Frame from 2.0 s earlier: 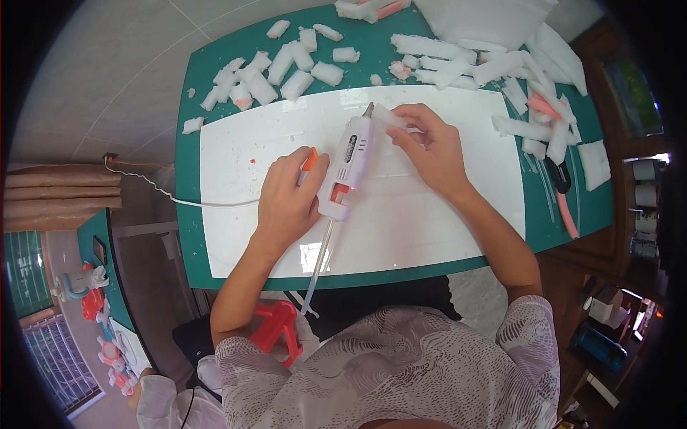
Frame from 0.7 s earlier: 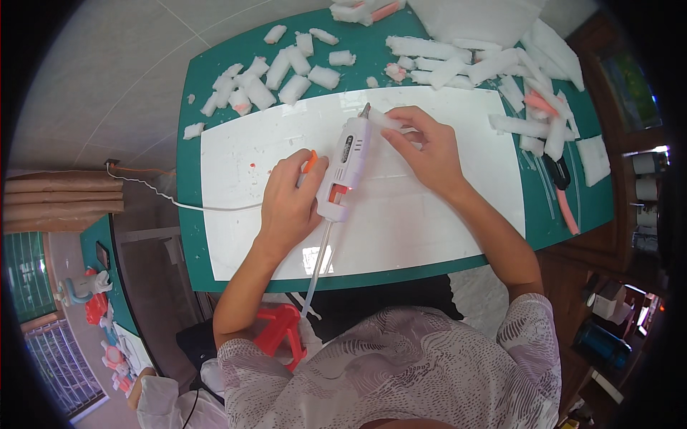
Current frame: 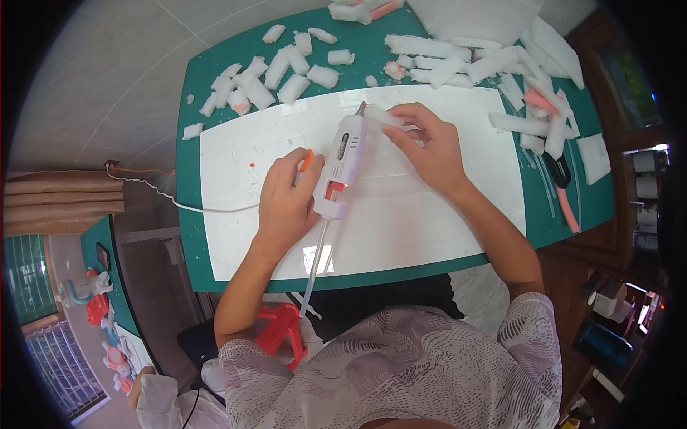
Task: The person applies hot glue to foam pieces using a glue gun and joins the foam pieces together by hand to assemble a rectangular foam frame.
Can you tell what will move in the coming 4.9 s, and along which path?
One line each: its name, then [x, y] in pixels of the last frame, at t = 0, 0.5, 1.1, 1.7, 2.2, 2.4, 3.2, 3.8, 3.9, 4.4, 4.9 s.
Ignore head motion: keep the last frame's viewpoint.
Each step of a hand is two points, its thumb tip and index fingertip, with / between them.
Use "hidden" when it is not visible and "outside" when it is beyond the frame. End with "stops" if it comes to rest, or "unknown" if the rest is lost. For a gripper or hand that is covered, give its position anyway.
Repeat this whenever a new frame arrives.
white hot glue gun: [339, 168] [338, 169] [336, 168] [337, 169] [343, 172] [344, 173] [339, 171] [239, 175] [242, 178] [239, 168] [239, 168]
short white foam piece: [381, 116] [381, 116] [380, 116] [382, 113] [387, 110] [390, 108] [394, 102] [385, 120] [383, 123] [377, 290] [396, 299]
short white foam piece: [386, 114] [386, 114] [385, 113] [387, 110] [393, 107] [395, 105] [400, 98] [391, 116] [389, 119] [381, 285] [402, 296]
left hand: [305, 189]/[320, 159] [308, 189]/[318, 159] [308, 190]/[318, 159] [305, 190]/[319, 159] [304, 190]/[322, 161] [305, 190]/[323, 161] [297, 191]/[316, 160] [224, 202]/[224, 177] [226, 206]/[225, 181] [342, 248]/[364, 235] [383, 283]/[400, 263]
right hand: [387, 132]/[387, 116] [386, 131]/[388, 117] [387, 129]/[389, 114] [389, 127]/[391, 111] [391, 123]/[394, 107] [392, 122]/[397, 106] [400, 113]/[404, 98] [396, 128]/[392, 108] [394, 131]/[390, 111] [397, 276]/[391, 279] [414, 293]/[404, 293]

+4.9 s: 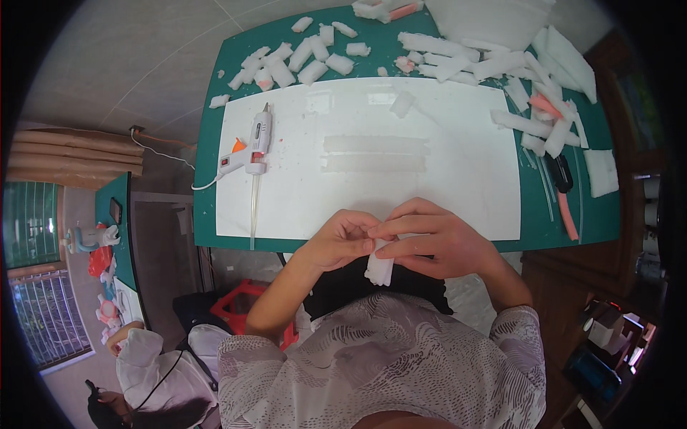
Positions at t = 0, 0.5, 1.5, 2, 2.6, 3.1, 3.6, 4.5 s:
short white foam piece: [378, 266] [383, 276] [308, 137] [317, 147] [318, 146] [316, 147] [317, 147] [321, 144]
short white foam piece: [383, 263] [388, 273] [438, 146] [434, 148] [442, 149] [441, 146] [436, 154] [432, 155]
left hand: [367, 247]/[387, 233] [368, 260]/[386, 244] [315, 154]/[308, 125] [321, 163]/[313, 134] [322, 165]/[313, 134] [320, 168]/[312, 133] [320, 167]/[313, 132] [319, 163]/[321, 128]
right hand: [397, 264]/[384, 259] [408, 271]/[397, 267] [453, 162]/[451, 151] [447, 163]/[439, 133] [448, 163]/[434, 133] [450, 159]/[437, 124] [442, 171]/[444, 142] [436, 166]/[445, 153]

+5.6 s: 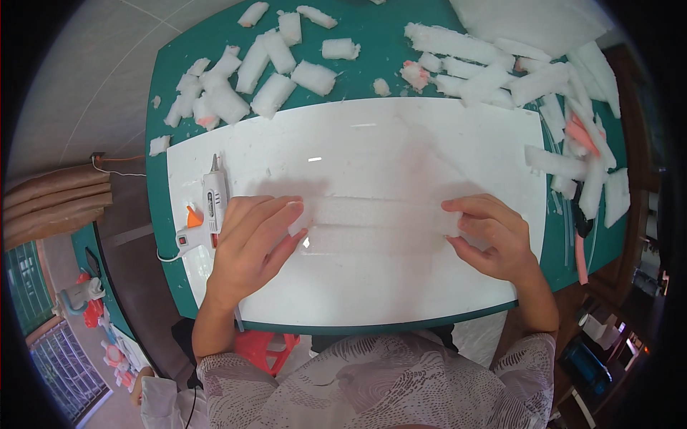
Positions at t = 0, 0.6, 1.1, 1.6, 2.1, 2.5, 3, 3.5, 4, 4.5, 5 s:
short white foam piece: [299, 218] [306, 220] [307, 235] [309, 227] [307, 215] [306, 218] [305, 218] [303, 215] [289, 212] [288, 220] [310, 223]
short white foam piece: [450, 222] [452, 215] [451, 206] [451, 210] [452, 204] [452, 201] [453, 203] [451, 201] [456, 191] [455, 191] [457, 186]
long white foam strip: [374, 212] [378, 210] [379, 207] [378, 206] [378, 203] [380, 196] [380, 200] [377, 199] [376, 194] [373, 192] [378, 180]
left hand: [295, 233]/[297, 206] [300, 222]/[301, 195] [305, 223]/[308, 201] [302, 218]/[307, 197] [302, 212]/[304, 186] [303, 214]/[305, 191] [303, 214]/[306, 191] [298, 210]/[302, 187] [304, 209]/[292, 162] [290, 212]/[278, 170] [200, 241]/[202, 207]
right hand: [452, 239]/[465, 231] [446, 228]/[454, 214] [447, 219]/[458, 210] [448, 221]/[451, 204] [449, 215]/[453, 198] [447, 212]/[451, 193] [452, 215]/[458, 201] [449, 215]/[456, 203] [455, 205]/[456, 175] [449, 207]/[453, 168] [448, 205]/[455, 171]

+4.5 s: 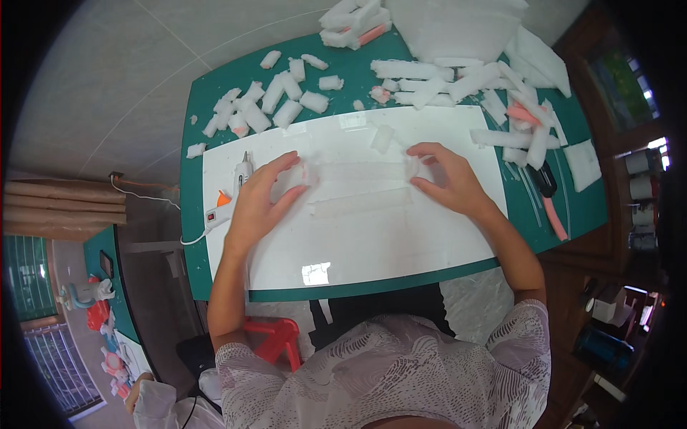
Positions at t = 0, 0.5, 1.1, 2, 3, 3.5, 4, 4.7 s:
white hot glue gun: [240, 182] [243, 191] [230, 188] [352, 194] [357, 202] [255, 203] [250, 208] [252, 211]
left hand: [299, 187]/[292, 155] [224, 225]/[230, 194] [241, 201]/[237, 185] [347, 211]/[331, 209] [344, 217]/[329, 215] [259, 215]/[264, 209] [252, 218]/[254, 221] [253, 221]/[255, 217]
right hand: [416, 180]/[413, 151] [416, 180]/[417, 155] [407, 178]/[409, 157] [402, 184]/[402, 166] [403, 184]/[403, 165] [408, 180]/[409, 160] stops

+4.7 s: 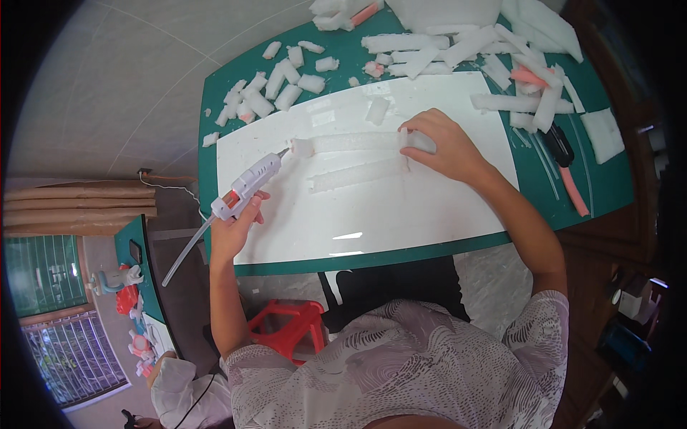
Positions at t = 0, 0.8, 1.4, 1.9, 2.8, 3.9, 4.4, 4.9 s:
white hot glue gun: [247, 186] [257, 182] [263, 181] stops
long white foam strip: [359, 174] [359, 174] [356, 168] [341, 147] [349, 134] stops
left hand: [257, 198]/[260, 195] [248, 213]/[245, 191] [377, 190]/[381, 171] [343, 166]/[375, 144] [348, 152]/[386, 134] [273, 146]/[276, 131] [301, 163]/[294, 128] [303, 154]/[301, 131]

